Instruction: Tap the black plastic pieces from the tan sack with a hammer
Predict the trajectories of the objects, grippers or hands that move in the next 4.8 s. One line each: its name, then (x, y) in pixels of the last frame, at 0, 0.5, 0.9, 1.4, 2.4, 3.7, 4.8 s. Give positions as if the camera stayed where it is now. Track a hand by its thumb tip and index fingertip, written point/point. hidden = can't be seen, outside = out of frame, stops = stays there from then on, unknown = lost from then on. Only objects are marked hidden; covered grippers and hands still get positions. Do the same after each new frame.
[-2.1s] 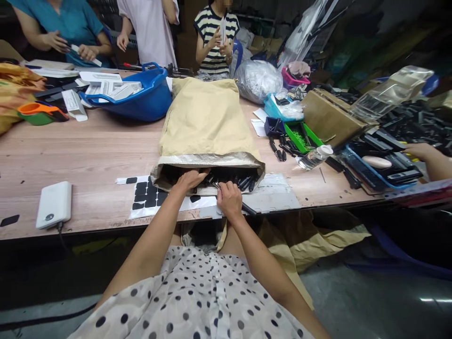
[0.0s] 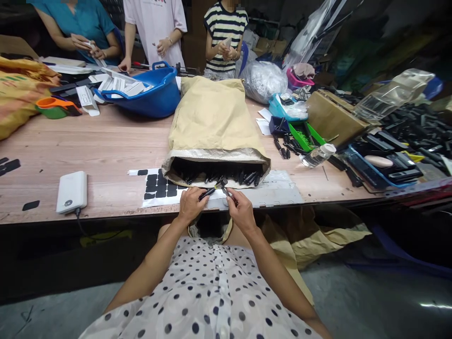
black plastic piece: hidden hidden hidden hidden (185, 177) (208, 194) (208, 193)
left hand: (205, 195)/(207, 192) (207, 195)/(208, 192) (207, 195)/(209, 192) (207, 195)/(207, 193) (190, 176)/(188, 178) (206, 197)/(208, 193) (208, 197)/(209, 195)

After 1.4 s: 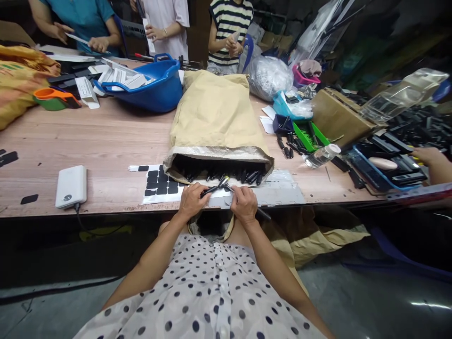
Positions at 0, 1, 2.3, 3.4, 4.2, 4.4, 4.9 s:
black plastic piece: hidden (186, 175) (209, 191) (209, 191) (214, 226) (218, 226) hidden
left hand: (208, 193)/(208, 190) (191, 174)/(189, 175) (207, 195)/(208, 191) (209, 195)/(209, 192) (213, 228)/(214, 229) (217, 223)/(218, 221) (195, 179)/(194, 177)

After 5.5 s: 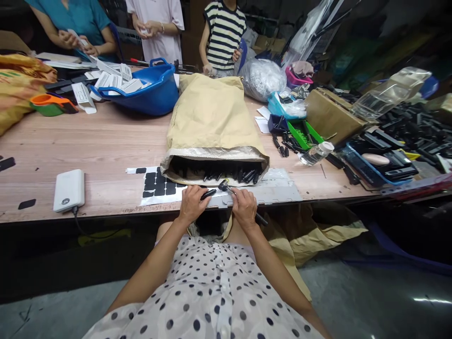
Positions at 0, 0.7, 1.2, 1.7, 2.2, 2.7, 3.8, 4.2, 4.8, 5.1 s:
small metal hammer with black handle: (240, 201) (232, 203) (228, 207) (241, 202) (241, 201) (240, 201) (240, 201) (233, 203) (231, 204) (242, 202)
black plastic piece: (208, 194) (208, 193) (206, 195) (207, 194) (219, 227) hidden hidden hidden hidden hidden
left hand: (207, 196)/(208, 191) (209, 194)/(210, 193) (208, 196)/(210, 194) (206, 197)/(209, 193) (215, 227)/(218, 225) (208, 191)/(211, 187) (207, 194)/(209, 190) stops
right hand: (234, 194)/(230, 189) (229, 200)/(221, 190) (224, 202)/(215, 195) (235, 195)/(230, 191) (234, 195)/(229, 190) (233, 195)/(228, 190) (234, 194)/(228, 188) (229, 198)/(221, 191) (227, 198)/(220, 192) (237, 195)/(231, 190)

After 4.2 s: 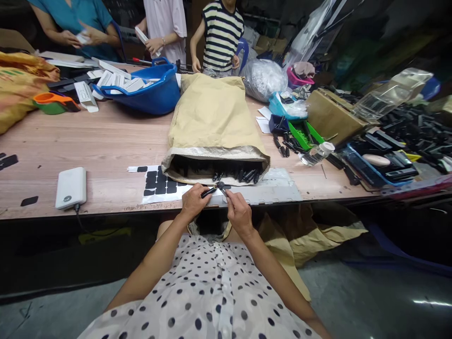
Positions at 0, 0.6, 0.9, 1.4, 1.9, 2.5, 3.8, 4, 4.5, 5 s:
small metal hammer with black handle: (233, 202) (232, 203) (242, 201) (243, 201) (243, 200) (242, 201) (233, 203) (231, 204) (243, 203) (242, 202)
black plastic piece: (208, 192) (208, 193) (208, 192) (220, 216) hidden hidden hidden hidden hidden hidden
black plastic piece: hidden hidden hidden hidden hidden (188, 177) (209, 193) (209, 193) (209, 194) (211, 197)
left hand: (209, 194)/(210, 190) (209, 196)/(210, 191) (208, 194)/(209, 192) (216, 215)/(218, 215) (215, 209)/(215, 211) (191, 180)/(189, 180) (208, 196)/(209, 192) (209, 196)/(210, 193) (207, 197)/(209, 193) (208, 201)/(210, 199)
right hand: (229, 198)/(222, 191) (227, 198)/(220, 192) (237, 195)/(231, 190) (236, 195)/(231, 190) (235, 195)/(230, 190) (235, 195)/(230, 190) (230, 198)/(221, 190) (227, 199)/(218, 191) (237, 194)/(231, 189) (236, 194)/(231, 189)

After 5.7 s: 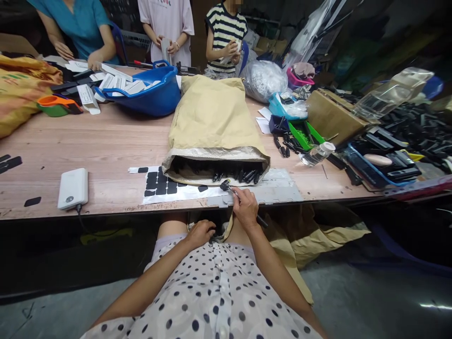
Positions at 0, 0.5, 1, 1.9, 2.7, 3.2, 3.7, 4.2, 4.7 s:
black plastic piece: hidden hidden (195, 184) (210, 192) (210, 193) (210, 194) (214, 219) (217, 218) hidden
left hand: (212, 232)/(216, 229) (183, 173)/(178, 173) (192, 188)/(191, 186) (210, 194)/(210, 192) (210, 196)/(211, 193) (209, 196)/(210, 193) (212, 220)/(215, 217) (217, 217)/(219, 214) (194, 171)/(191, 171)

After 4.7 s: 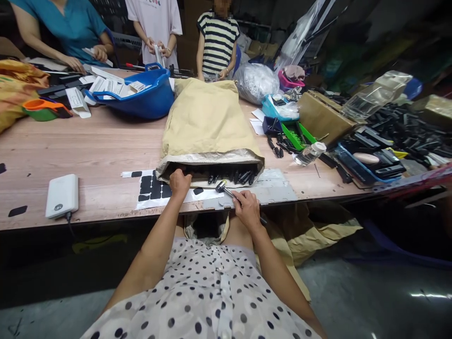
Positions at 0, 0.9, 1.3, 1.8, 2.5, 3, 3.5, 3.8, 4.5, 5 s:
small metal hammer with black handle: (239, 202) (237, 202) (233, 204) (228, 210) (238, 206) (238, 207) (238, 206) (237, 206) (236, 206) (230, 209)
black plastic piece: hidden (208, 193) (207, 195) (206, 197) (207, 195) (217, 225) hidden hidden hidden hidden
black plastic piece: hidden hidden hidden hidden hidden hidden hidden (209, 181) (209, 194) (206, 195)
left hand: (190, 174)/(187, 174) (206, 197)/(208, 193) (207, 198)/(208, 195) (207, 199)/(209, 195) (206, 196)/(208, 195) (213, 227)/(216, 225) (216, 207)/(217, 208) (210, 183)/(208, 181) (206, 199)/(206, 194) (206, 197)/(208, 193)
right hand: (235, 199)/(230, 193) (235, 200)/(231, 199) (231, 203)/(224, 194) (226, 208)/(217, 198) (237, 204)/(230, 197) (236, 203)/(229, 196) (234, 203)/(228, 196) (234, 204)/(227, 196) (233, 204)/(228, 196) (230, 205)/(223, 198)

